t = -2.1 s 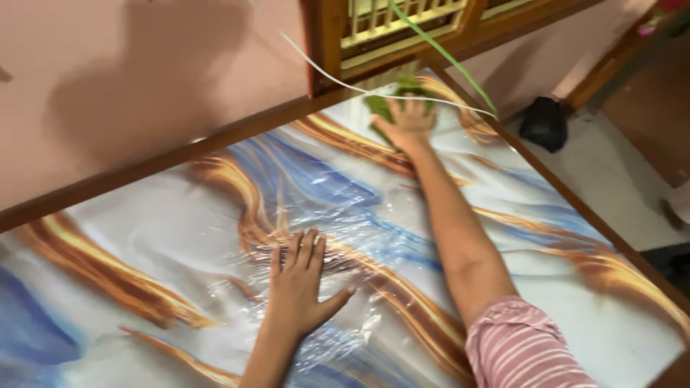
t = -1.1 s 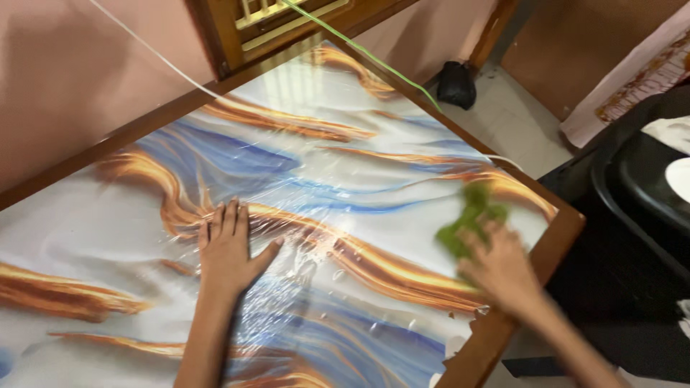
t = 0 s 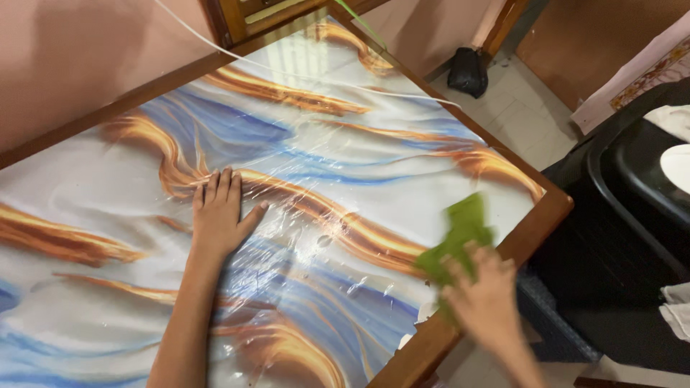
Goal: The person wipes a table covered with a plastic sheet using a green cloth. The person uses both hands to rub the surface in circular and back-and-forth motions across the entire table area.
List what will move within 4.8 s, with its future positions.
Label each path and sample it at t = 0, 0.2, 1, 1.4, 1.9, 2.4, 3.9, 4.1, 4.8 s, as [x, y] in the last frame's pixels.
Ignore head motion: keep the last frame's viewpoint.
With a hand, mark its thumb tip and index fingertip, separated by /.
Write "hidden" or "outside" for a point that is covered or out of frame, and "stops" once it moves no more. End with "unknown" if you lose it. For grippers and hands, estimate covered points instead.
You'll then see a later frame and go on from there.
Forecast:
green cloth: [458, 246] [347, 332] [334, 291] [386, 175] [314, 237] [260, 323] [179, 186] [208, 151] [33, 196]
left hand: [263, 206]/[234, 173] [261, 208]/[233, 176] [256, 214]/[228, 183] [231, 229]/[198, 194] [225, 229]/[189, 194] [225, 232]/[188, 196] [166, 225]/[117, 200] [168, 222]/[119, 200] [162, 218]/[118, 195]
right hand: [445, 290]/[450, 260] [350, 387]/[342, 345] [339, 365]/[318, 332] [370, 201]/[374, 167] [303, 223]/[300, 212] [265, 358]/[237, 334] [174, 225]/[168, 188] [204, 183]/[204, 149] [8, 243]/[6, 200]

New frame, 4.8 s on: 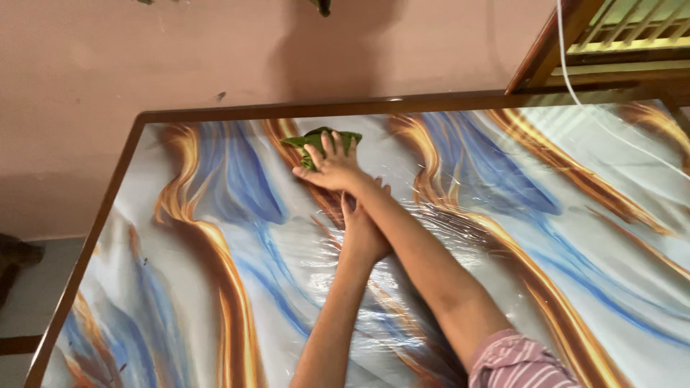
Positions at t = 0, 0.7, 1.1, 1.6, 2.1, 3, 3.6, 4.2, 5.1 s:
green cloth: [322, 147] [459, 250] outside outside [231, 338] [142, 302] [190, 192] [397, 145] [312, 188]
left hand: [408, 222]/[387, 183] [404, 209]/[383, 185] [401, 216]/[389, 194] outside [260, 351]/[236, 309] [174, 297]/[141, 272] [213, 195]/[178, 174] [407, 163]/[396, 149] [329, 203]/[308, 180]
right hand: [294, 173]/[306, 140] [441, 293]/[449, 242] outside [503, 356]/[503, 319] [494, 354]/[495, 310] [474, 260]/[481, 228] [468, 254]/[475, 221] [469, 264]/[480, 227] [470, 260]/[481, 224]

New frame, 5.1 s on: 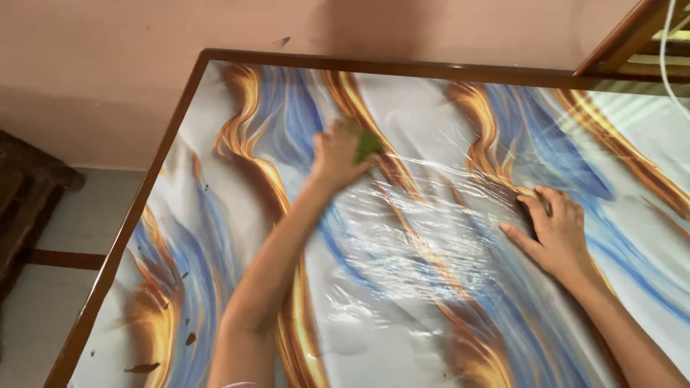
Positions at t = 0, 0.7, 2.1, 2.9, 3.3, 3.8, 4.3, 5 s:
green cloth: [359, 143] [235, 216] [498, 350] [578, 385] [588, 341] [684, 270] [466, 189] outside
left hand: [374, 160]/[356, 136] [262, 227]/[229, 194] [486, 387]/[522, 342] [567, 380]/[591, 323] [475, 223]/[461, 177] [460, 208]/[443, 163] [450, 187]/[431, 154] [448, 190]/[427, 152]
right hand: [505, 229]/[521, 198] [509, 227]/[527, 202] [629, 282]/[649, 258] [592, 313]/[595, 278] [571, 331]/[591, 301] [627, 266]/[659, 244] [433, 211]/[442, 176] [664, 135]/outside

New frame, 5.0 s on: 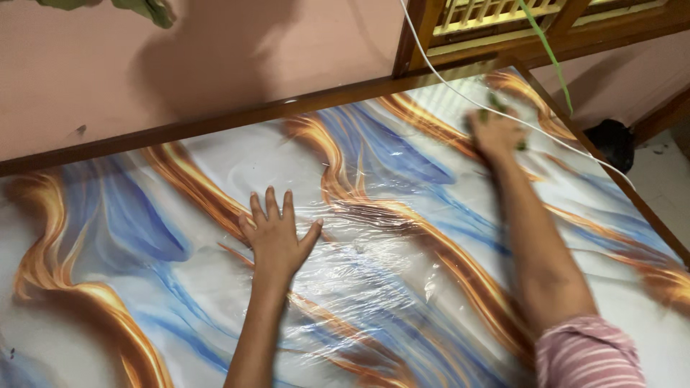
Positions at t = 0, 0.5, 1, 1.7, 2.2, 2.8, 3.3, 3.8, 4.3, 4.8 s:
green cloth: [499, 121] [314, 135] [456, 105] [521, 102] [433, 335] [531, 231] [597, 318] outside outside outside
left hand: [319, 222]/[287, 193] [323, 224]/[289, 194] [326, 223]/[292, 192] [324, 225]/[289, 193] [322, 227]/[289, 196] [318, 225]/[286, 194] [367, 256]/[357, 217] [455, 325]/[444, 269] stops
right hand: [470, 111]/[490, 105] [296, 161]/[297, 141] [413, 105]/[438, 90] [485, 113]/[507, 95] outside/[433, 351] [516, 256]/[527, 237] [582, 339]/[580, 325] outside outside outside

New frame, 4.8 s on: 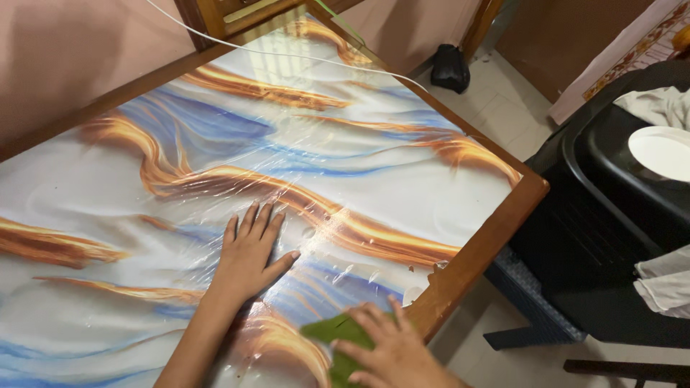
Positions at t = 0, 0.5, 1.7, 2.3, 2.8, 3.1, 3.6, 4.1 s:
green cloth: [347, 345] [441, 187] outside [235, 189] [248, 152] [275, 126] [102, 138] [309, 78]
left hand: [296, 255]/[279, 212] [290, 258]/[273, 215] [167, 243]/[120, 220] [150, 235]/[101, 222] [114, 241]/[41, 242] [111, 243]/[41, 244] [110, 243]/[44, 246] [114, 241]/[47, 242]
right hand: [350, 377]/[339, 340] [430, 207]/[435, 181] outside [233, 210]/[224, 205] [252, 181]/[244, 167] [260, 148]/[256, 128] [95, 162]/[92, 140] [287, 84]/[301, 66]

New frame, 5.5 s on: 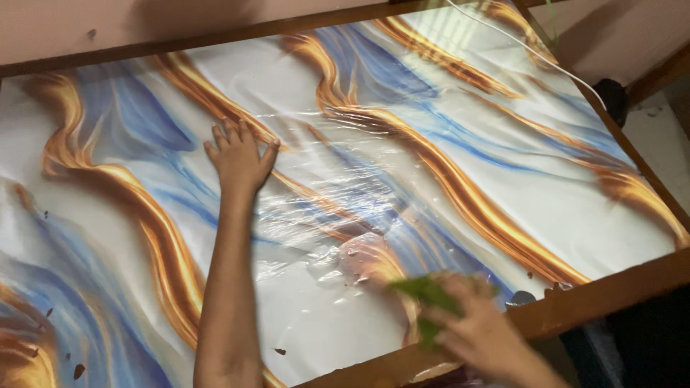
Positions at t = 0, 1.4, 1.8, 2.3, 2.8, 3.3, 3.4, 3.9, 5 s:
green cloth: [440, 304] [330, 324] [305, 239] [152, 365] [44, 304] [75, 215] [15, 214] [151, 87] [230, 80]
left hand: [277, 142]/[238, 118] [244, 238]/[218, 199] [328, 285]/[310, 230] [234, 379]/[163, 352] [148, 290]/[67, 291] [160, 207]/[109, 185] [106, 186]/[45, 173] [203, 92]/[167, 74] [288, 89]/[251, 65]
right hand: [440, 335]/[426, 307] [346, 355]/[319, 335] [314, 213]/[302, 196] [338, 204]/[331, 184] [325, 222]/[317, 193] [338, 201]/[330, 168] [362, 159]/[357, 128] [395, 117]/[403, 94] [390, 122]/[399, 94]

